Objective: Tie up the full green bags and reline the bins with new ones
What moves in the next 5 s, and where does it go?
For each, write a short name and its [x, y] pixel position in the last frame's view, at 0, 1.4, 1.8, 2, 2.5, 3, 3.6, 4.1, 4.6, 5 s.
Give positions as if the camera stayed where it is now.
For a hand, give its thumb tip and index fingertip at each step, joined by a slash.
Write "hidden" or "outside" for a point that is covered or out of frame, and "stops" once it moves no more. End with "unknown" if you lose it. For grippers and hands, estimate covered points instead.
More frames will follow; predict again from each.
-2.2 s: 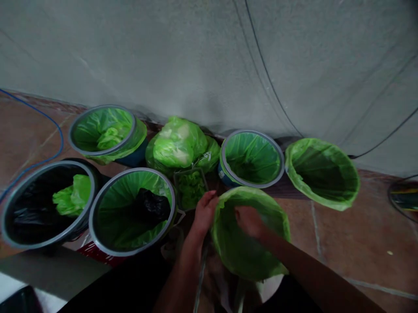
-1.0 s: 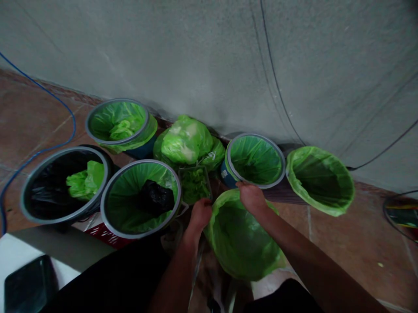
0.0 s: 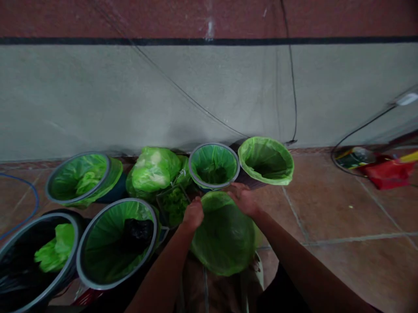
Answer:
pale gray plastic bin: [224, 235] [224, 231] [225, 231] [226, 231] [224, 232] [227, 231] [227, 235] [227, 235] [227, 243] [227, 244]
light green bin liner: [224, 233] [224, 229] [225, 229] [226, 229] [224, 230] [227, 228] [227, 233] [228, 232] [227, 240] [228, 241]
left hand: [197, 208]/[200, 206] [202, 202]/[204, 199] [210, 190]/[207, 192] [210, 189]/[207, 195] [209, 198]/[207, 195] [196, 226]/[193, 226] [209, 198]/[208, 199] [202, 206]/[202, 195] [198, 234]/[183, 222] [222, 195]/[221, 198]

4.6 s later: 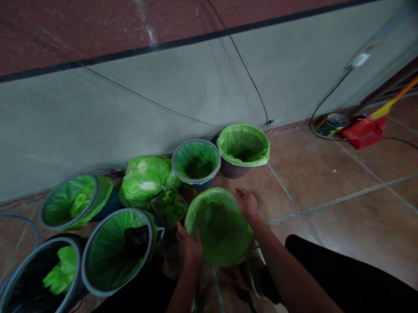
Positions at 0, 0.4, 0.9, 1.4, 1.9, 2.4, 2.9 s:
left hand: [192, 227]/[177, 220] [207, 187]/[208, 190] [202, 200]/[204, 190] [234, 198]/[236, 195] [213, 194]/[220, 187] [236, 202]/[239, 208] [226, 193]/[227, 197]
right hand: [235, 193]/[234, 190] [232, 197]/[228, 198] [238, 197]/[236, 194] [252, 208]/[248, 210] [246, 210]/[243, 211] [241, 207]/[240, 205] [237, 203]/[233, 197]

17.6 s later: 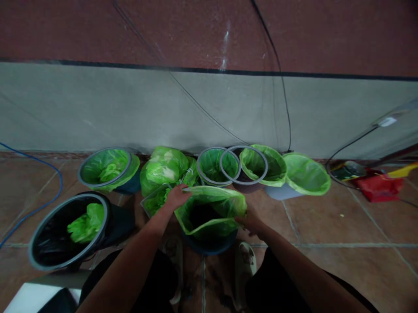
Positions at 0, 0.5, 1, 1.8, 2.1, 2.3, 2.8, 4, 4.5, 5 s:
green drawstring bag with trash: [210, 213] [209, 215] [210, 222] [210, 222] [208, 218] [207, 220] [213, 221] [215, 223] [212, 223] [211, 221]
left hand: [189, 193]/[188, 189] [192, 186]/[193, 190] [219, 193]/[216, 195] [213, 200]/[216, 205] [206, 194]/[210, 200] [210, 199]/[212, 205] [220, 221]/[225, 225] [216, 212]/[219, 215] [217, 207]/[216, 211] [208, 208]/[207, 209]
right hand: [234, 219]/[237, 214] [236, 216]/[231, 204] [226, 203]/[223, 189] [234, 184]/[233, 188] unknown

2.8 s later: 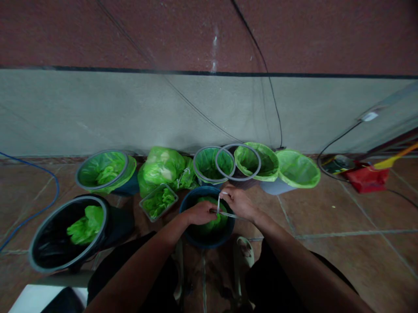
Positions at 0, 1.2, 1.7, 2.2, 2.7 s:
left hand: [216, 216]/[221, 219] [212, 208]/[215, 210] [213, 203]/[212, 206] [205, 204]/[204, 206] [211, 192]/[211, 203]
right hand: [221, 194]/[222, 201] [217, 206]/[212, 207] [218, 202]/[215, 205] [222, 200]/[221, 203] [216, 195]/[221, 203]

